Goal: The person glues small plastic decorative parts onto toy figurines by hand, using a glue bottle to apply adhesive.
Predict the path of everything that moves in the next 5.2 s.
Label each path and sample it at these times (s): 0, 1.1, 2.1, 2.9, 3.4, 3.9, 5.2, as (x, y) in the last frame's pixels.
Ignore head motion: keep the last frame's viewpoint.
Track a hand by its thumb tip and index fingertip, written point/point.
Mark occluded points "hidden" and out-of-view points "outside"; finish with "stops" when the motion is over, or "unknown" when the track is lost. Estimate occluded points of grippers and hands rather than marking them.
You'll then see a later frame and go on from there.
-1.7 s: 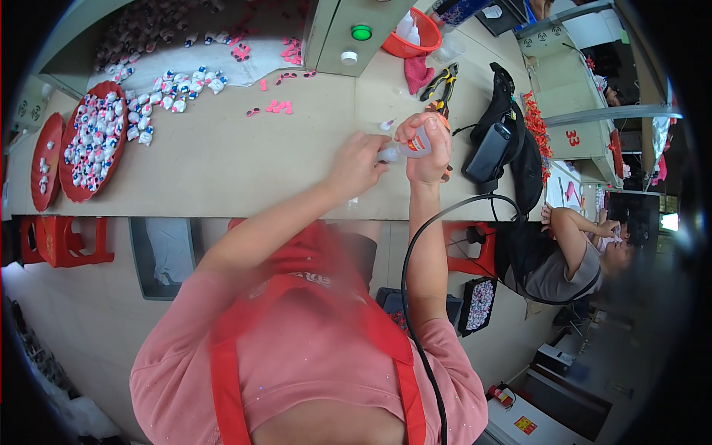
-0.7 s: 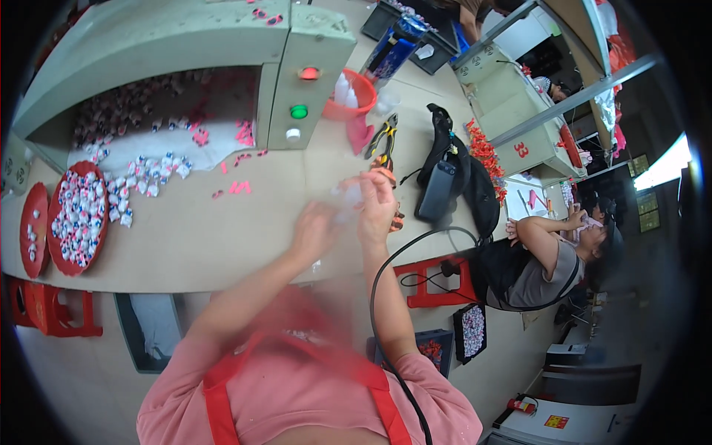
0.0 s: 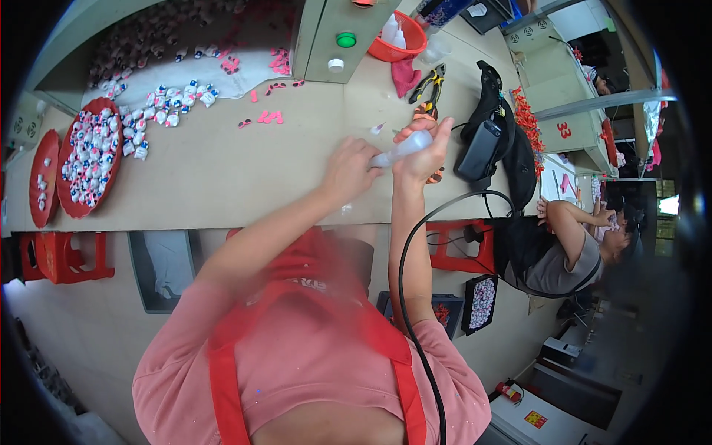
white glue bottle with red label: (413, 144) (408, 148) (412, 146) (423, 144) stops
left hand: (377, 172)/(376, 157) (372, 172)/(369, 159) (370, 169)/(367, 162) (392, 169)/(386, 158) stops
right hand: (454, 124)/(418, 128) (441, 124)/(423, 118) (436, 122)/(402, 134) (448, 115)/(425, 127) (451, 118)/(424, 133) (451, 117)/(424, 131) (457, 119)/(431, 128)

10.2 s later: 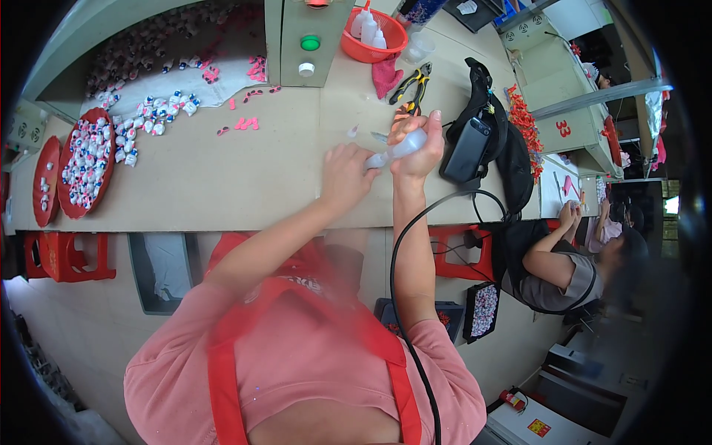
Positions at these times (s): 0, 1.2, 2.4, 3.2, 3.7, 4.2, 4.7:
white glue bottle with red label: (409, 144) (412, 143) (424, 172) (432, 142) (435, 133) (439, 127) (399, 89)
right hand: (441, 115)/(410, 129) (447, 122)/(422, 126) (440, 173)/(437, 167) (447, 155)/(434, 135) (450, 145)/(440, 121) (451, 139)/(442, 115) (394, 93)/(401, 81)

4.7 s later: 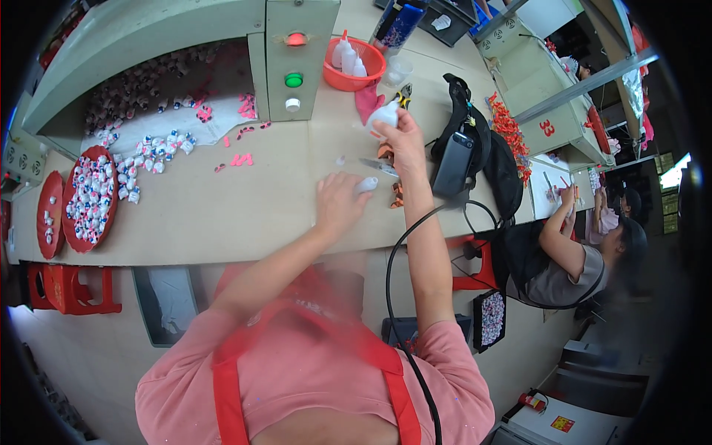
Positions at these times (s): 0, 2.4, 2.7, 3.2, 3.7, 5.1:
white glue bottle with red label: (384, 118) (340, 105) stops
white glue bottle with red label: (340, 55) (338, 283) (335, 300) (319, 277) (315, 234) (408, 211)
left hand: (367, 194)/(361, 184) (355, 287)/(351, 262) (348, 315)/(352, 297) (331, 296)/(333, 284) (331, 246)/(334, 237) (366, 193)/(362, 179)
right hand: (378, 123)/(384, 110) (345, 267)/(365, 274) (348, 275)/(365, 290) (344, 274)/(345, 265) (379, 197)/(386, 191) (407, 218)/(413, 202)

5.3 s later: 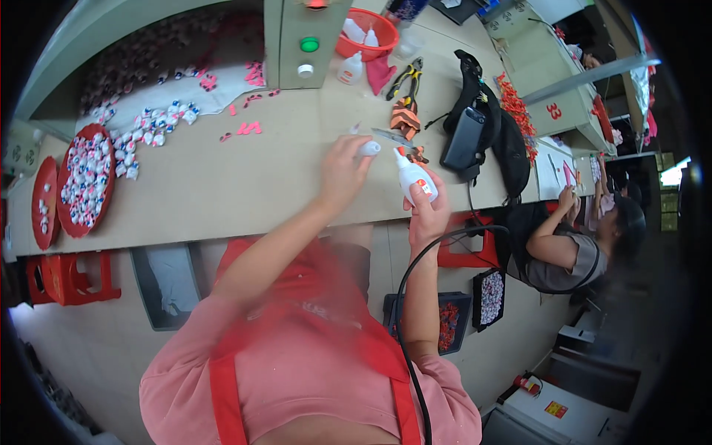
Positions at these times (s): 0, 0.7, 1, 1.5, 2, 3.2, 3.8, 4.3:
small translucent applicator bottle: (368, 149) (375, 154) stops
white glue bottle with red label: (417, 182) (416, 178) (425, 173) (422, 168) stops
left hand: (371, 157)/(370, 141) (369, 159)/(373, 142) (378, 162)/(380, 145) stops
right hand: (414, 184)/(421, 167) (408, 176)/(419, 163) (417, 169)/(426, 159) (413, 164)/(423, 152) stops

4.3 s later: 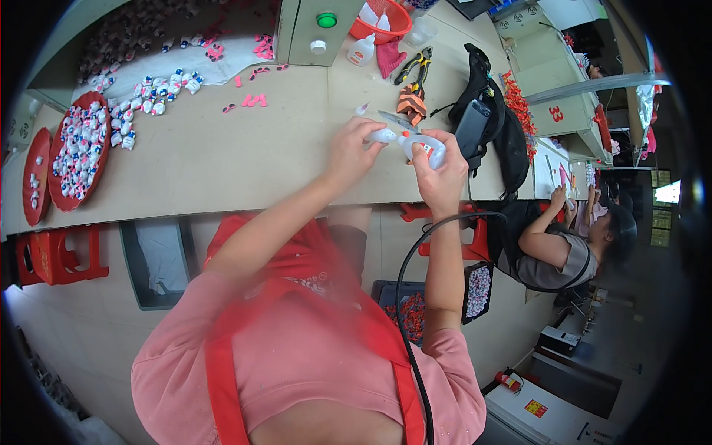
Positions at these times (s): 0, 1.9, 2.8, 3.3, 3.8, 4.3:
small translucent applicator bottle: (382, 136) (382, 136) (373, 126) (350, 146) (355, 144) (371, 143)
white glue bottle with red label: (425, 150) (425, 151) (420, 149) (385, 81) (372, 76) (372, 76)
left hand: (383, 144)/(384, 125) (381, 143)/(384, 125) (378, 138)/(374, 122) (352, 152)/(350, 136) (354, 151)/(354, 135) (372, 153)/(368, 138)
right hand: (417, 146)/(424, 136) (417, 146)/(424, 137) (421, 144)/(421, 132) (377, 86)/(389, 80) (398, 46)/(401, 42) (376, 55)/(380, 51)

